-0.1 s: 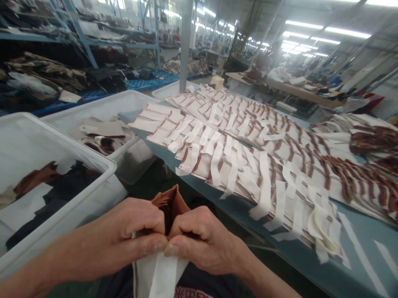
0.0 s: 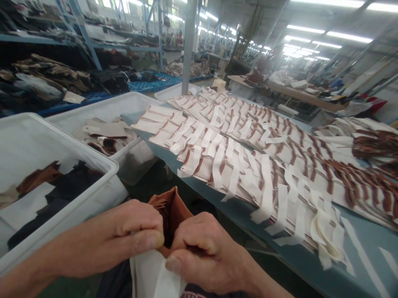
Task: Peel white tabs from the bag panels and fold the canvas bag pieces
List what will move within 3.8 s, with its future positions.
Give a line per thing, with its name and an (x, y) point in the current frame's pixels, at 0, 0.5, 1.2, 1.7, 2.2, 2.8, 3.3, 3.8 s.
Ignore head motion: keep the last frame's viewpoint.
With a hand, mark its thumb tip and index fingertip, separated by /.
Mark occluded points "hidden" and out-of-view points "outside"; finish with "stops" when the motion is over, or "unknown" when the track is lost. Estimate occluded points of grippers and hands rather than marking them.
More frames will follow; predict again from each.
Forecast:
white canvas bag with brown lining: (159, 262) (161, 254) (144, 267) (144, 269) (157, 260) (160, 269) stops
left hand: (167, 242)/(147, 257) (135, 194)/(138, 239) (145, 243)/(143, 250) (141, 244)/(148, 250) (157, 231)/(154, 238) (157, 236)/(151, 248) (155, 234)/(149, 246) (153, 233)/(148, 244)
right hand: (162, 258)/(188, 268) (199, 222)/(201, 241) (182, 209)/(173, 217) (144, 245)/(163, 242) (153, 230)/(170, 229) (167, 234)/(173, 239) (163, 231)/(167, 234) (164, 225)/(171, 231)

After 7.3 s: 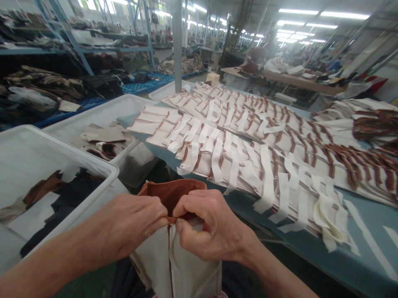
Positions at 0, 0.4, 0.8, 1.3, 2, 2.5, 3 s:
white canvas bag with brown lining: (174, 252) (176, 252) (161, 263) (143, 264) (116, 285) (157, 258) (173, 250)
left hand: (160, 218)/(158, 230) (167, 220)/(161, 233) (170, 223)/(145, 244) (120, 216)/(120, 249) (128, 244)/(136, 255) (155, 230)/(162, 238) (165, 227)/(168, 231)
right hand: (183, 224)/(178, 230) (171, 219)/(188, 229) (168, 232)/(184, 242) (189, 213)/(201, 230) (130, 265)/(156, 241) (161, 235)/(175, 228) (176, 224)/(188, 224)

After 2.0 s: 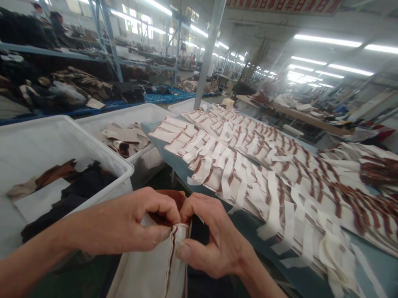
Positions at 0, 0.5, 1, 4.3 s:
white canvas bag with brown lining: (159, 258) (184, 248) (196, 245) (188, 251)
left hand: (166, 229)/(171, 240) (183, 224)/(186, 233) (191, 223)/(191, 229) (176, 219)/(185, 222)
right hand: (173, 244)/(186, 232) (189, 229)/(199, 226) (199, 223)/(209, 226) (196, 223)/(202, 232)

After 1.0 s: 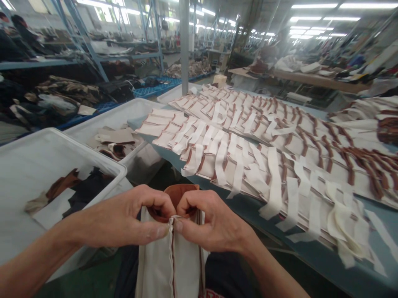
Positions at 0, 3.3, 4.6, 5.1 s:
white canvas bag with brown lining: (170, 250) (165, 255) (172, 258) (172, 260)
left hand: (164, 227)/(167, 231) (155, 222)/(163, 223) (165, 216)/(160, 232) (164, 219)/(165, 226)
right hand: (175, 225)/(186, 226) (176, 223)/(181, 232) (182, 227)/(187, 234) (180, 230)/(184, 236)

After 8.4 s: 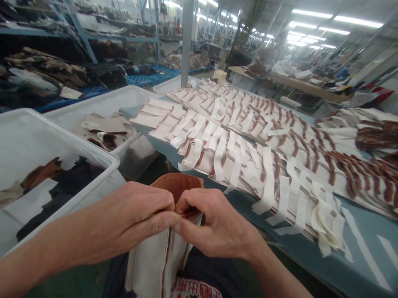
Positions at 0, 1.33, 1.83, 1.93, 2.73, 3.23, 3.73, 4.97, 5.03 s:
white canvas bag with brown lining: (160, 248) (153, 250) (160, 248) (154, 249) (141, 262) (149, 254) (143, 255) (159, 254) (159, 254)
left hand: (176, 215)/(157, 231) (169, 216)/(140, 229) (131, 234)/(145, 233) (135, 235)/(144, 238) (151, 237)/(140, 240) (163, 217)/(156, 224) (161, 213)/(156, 229) (156, 222)/(149, 234) (155, 224)/(151, 235)
right hand: (176, 225)/(182, 226) (163, 228)/(191, 239) (181, 197)/(180, 208) (175, 196)/(172, 206) (155, 228)/(161, 227) (172, 209)/(163, 208) (167, 216)/(167, 217) (168, 219)/(166, 224) (166, 220)/(166, 225)

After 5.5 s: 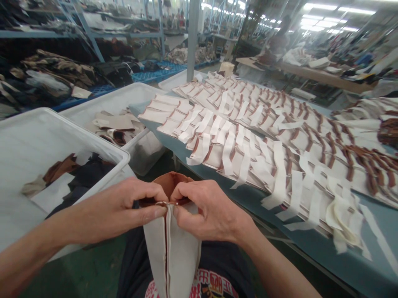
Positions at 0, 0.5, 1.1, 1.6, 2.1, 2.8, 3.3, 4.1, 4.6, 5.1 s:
white canvas bag with brown lining: (172, 238) (166, 236) (176, 238) (174, 233) (176, 235) (175, 239) (187, 245) (188, 233) (172, 240) (162, 245)
left hand: (167, 210)/(161, 223) (160, 202)/(161, 212) unknown
right hand: (178, 209)/(176, 213) (177, 209)/(178, 212) (178, 214)/(181, 217) (171, 206)/(181, 209) (186, 214)/(188, 218) (183, 218)/(182, 225) (183, 221)/(190, 224) (197, 211)/(188, 218) (176, 215)/(187, 219) (174, 210)/(185, 215)

